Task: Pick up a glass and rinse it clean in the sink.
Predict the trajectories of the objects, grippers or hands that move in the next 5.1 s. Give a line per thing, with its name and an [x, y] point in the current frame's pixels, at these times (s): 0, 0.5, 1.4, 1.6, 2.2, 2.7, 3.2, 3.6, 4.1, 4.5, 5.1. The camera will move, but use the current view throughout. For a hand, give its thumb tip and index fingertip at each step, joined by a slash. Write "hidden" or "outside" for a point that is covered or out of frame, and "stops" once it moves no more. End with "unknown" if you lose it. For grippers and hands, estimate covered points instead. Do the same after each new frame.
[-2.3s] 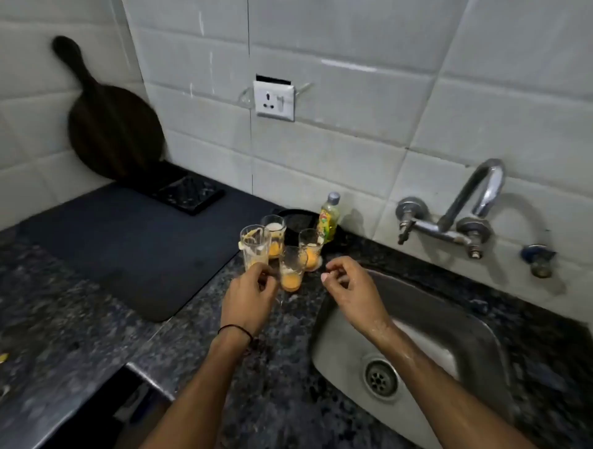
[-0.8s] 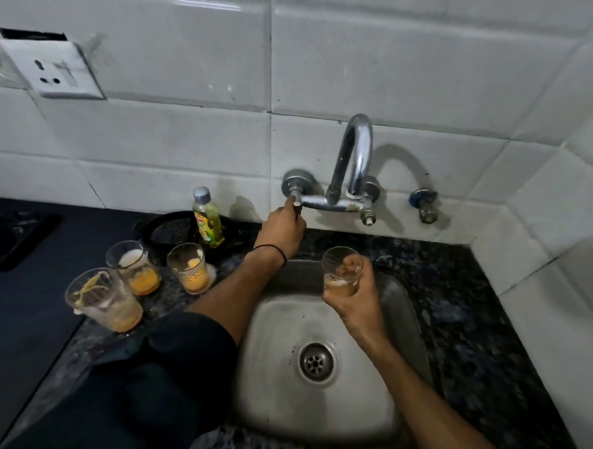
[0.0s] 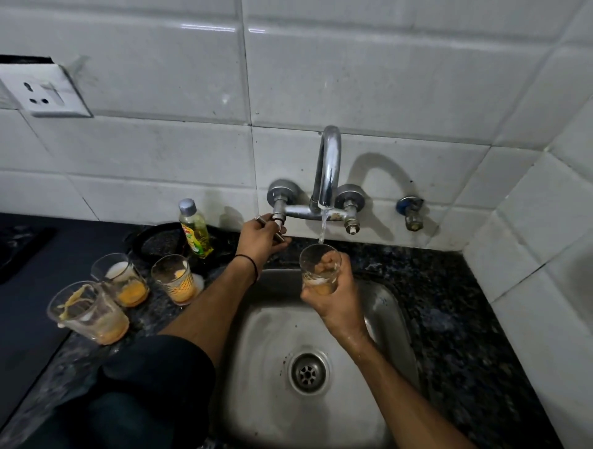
small patterned clear glass: [320, 270] [318, 281] [306, 282] [306, 293] [308, 285] [301, 296] [304, 290] [306, 290] [295, 306] [302, 308] [300, 306]
left hand: [275, 225]/[282, 218] [277, 222]/[283, 223] [299, 265]/[315, 271] [306, 275]/[322, 279] [295, 282]/[312, 289] [286, 279]/[309, 287] [281, 287]/[301, 297] [283, 287]/[305, 294] [282, 287]/[308, 295] [293, 290]/[312, 293] [290, 287]/[307, 296]
right hand: [302, 292]/[318, 259] [300, 301]/[317, 274] [298, 279]/[307, 274] [295, 269]/[305, 288] [288, 301]/[300, 310] [291, 275]/[295, 289] [285, 305]/[295, 316] [289, 310]/[297, 318] [287, 287]/[294, 306] [290, 282]/[300, 300] [290, 325]/[296, 322]

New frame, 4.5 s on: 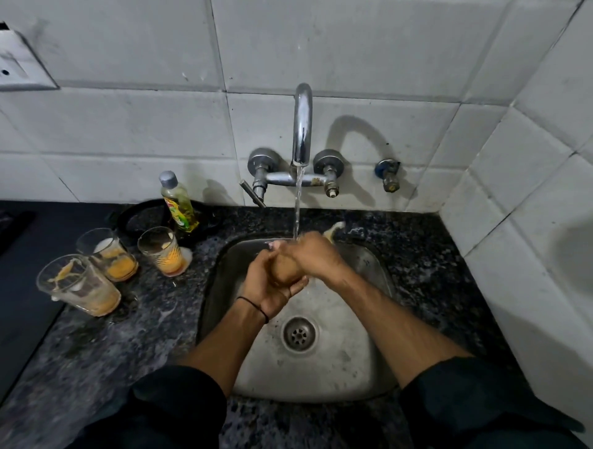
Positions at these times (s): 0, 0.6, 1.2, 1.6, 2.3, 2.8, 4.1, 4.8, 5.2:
small patterned clear glass: [286, 266] [285, 265] [297, 261] [293, 261] [285, 261] [298, 260] [290, 261] [297, 251] [287, 254]
left hand: [278, 252]/[295, 254] [275, 250]/[292, 258] [303, 279]/[299, 253] [304, 271]/[301, 256] [299, 278]/[297, 269] [309, 276]/[302, 245] [304, 288]/[307, 276] [313, 265]/[304, 243] [306, 264]/[308, 244]
right hand: [273, 243]/[284, 259] [275, 282]/[280, 278] [289, 230]/[285, 252] [286, 229]/[283, 255] [281, 235]/[284, 260] [288, 223]/[290, 250] [292, 230]/[294, 259] [303, 230]/[301, 238] [292, 220]/[294, 244]

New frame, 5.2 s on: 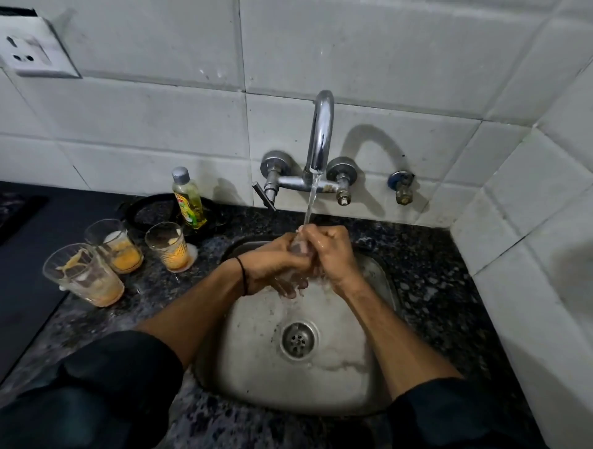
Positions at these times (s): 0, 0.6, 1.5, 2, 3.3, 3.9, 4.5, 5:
small patterned clear glass: [296, 261] [299, 256] [304, 249] [308, 256] hidden [290, 304] [290, 296] [289, 290]
left hand: [314, 273]/[317, 252] [308, 254]/[312, 260] [324, 262]/[321, 242] [317, 280]/[326, 245] [313, 272]/[304, 263] [307, 296]/[307, 289] [307, 272]/[301, 264] [305, 287]/[305, 280]
right hand: [302, 227]/[303, 251] [279, 238]/[291, 259] [321, 232]/[308, 244] [328, 239]/[319, 247] [283, 240]/[292, 261] [285, 264]/[298, 286] [280, 243]/[288, 265] [277, 255]/[293, 276]

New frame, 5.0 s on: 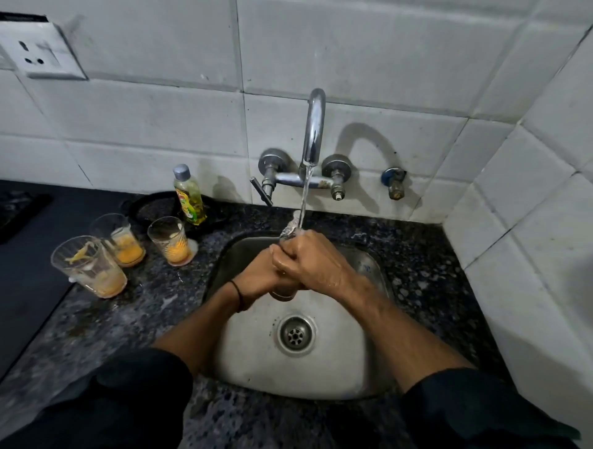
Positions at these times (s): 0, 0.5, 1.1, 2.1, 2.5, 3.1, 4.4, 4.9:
small patterned clear glass: [284, 278] [289, 247] [296, 243] [300, 227] [301, 238] [292, 255] [300, 262] [287, 250]
left hand: [300, 276]/[300, 269] [311, 269]/[303, 256] [297, 204]/[293, 227] [289, 230]/[302, 236] [285, 240]/[294, 241] [287, 229]/[305, 245] [293, 240]/[301, 229] [268, 187]/[260, 190]
right hand: [272, 244]/[289, 265] [297, 223]/[296, 242] [305, 236]/[285, 242] [276, 231]/[301, 214] [296, 218]/[301, 224] [299, 232]/[299, 243] [280, 252]/[284, 243] [267, 239]/[287, 228]

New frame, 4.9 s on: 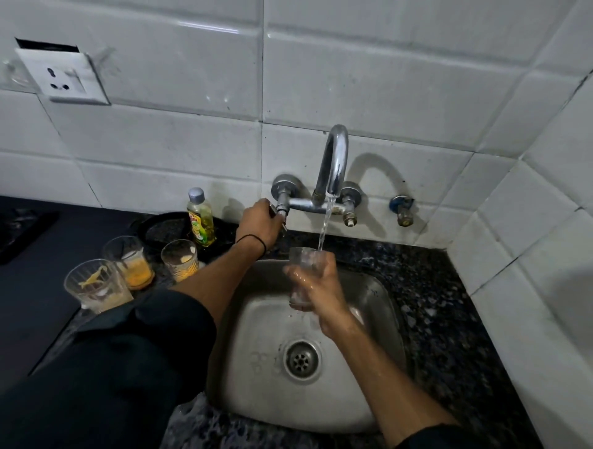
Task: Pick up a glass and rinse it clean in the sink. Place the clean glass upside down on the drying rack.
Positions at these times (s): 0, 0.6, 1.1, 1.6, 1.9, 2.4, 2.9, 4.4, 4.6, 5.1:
small patterned clear glass: [305, 277] [313, 266] [307, 287] [311, 295] [308, 295] [312, 288] [304, 286] [98, 245] outside outside
left hand: [284, 213]/[275, 215] [279, 211]/[282, 201] [274, 220]/[279, 222] [273, 219]/[278, 225] [280, 218]/[275, 217] [295, 243]/[285, 238] [316, 292]/[309, 270] outside/[19, 266] outside outside
right hand: [286, 267]/[304, 255] [287, 274]/[315, 250] [297, 273]/[315, 259] [301, 279]/[318, 264] [297, 284]/[316, 264] [313, 262]/[310, 271] [322, 283]/[302, 309] [74, 214]/[56, 251] outside outside

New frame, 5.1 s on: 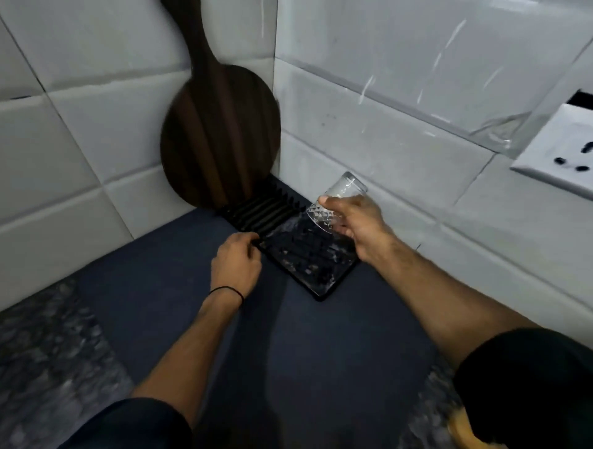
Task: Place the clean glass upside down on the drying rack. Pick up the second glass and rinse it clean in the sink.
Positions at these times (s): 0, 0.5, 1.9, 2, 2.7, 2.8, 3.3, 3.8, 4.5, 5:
small patterned clear glass: [336, 201] [311, 201] [303, 207] [303, 207] [303, 207] [303, 207] [303, 207] [303, 207] hidden hidden
tall ribbed clear glass: [466, 429] [466, 429] [466, 429] [466, 429] outside outside outside outside outside outside
left hand: [252, 247]/[255, 235] [268, 245]/[253, 227] [343, 360]/[342, 342] [373, 398]/[371, 378] outside/[404, 413] outside/[404, 413] outside outside outside outside
right hand: [318, 199]/[332, 204] [295, 207]/[310, 195] [446, 314]/[447, 300] [504, 361]/[506, 349] outside outside outside outside outside outside

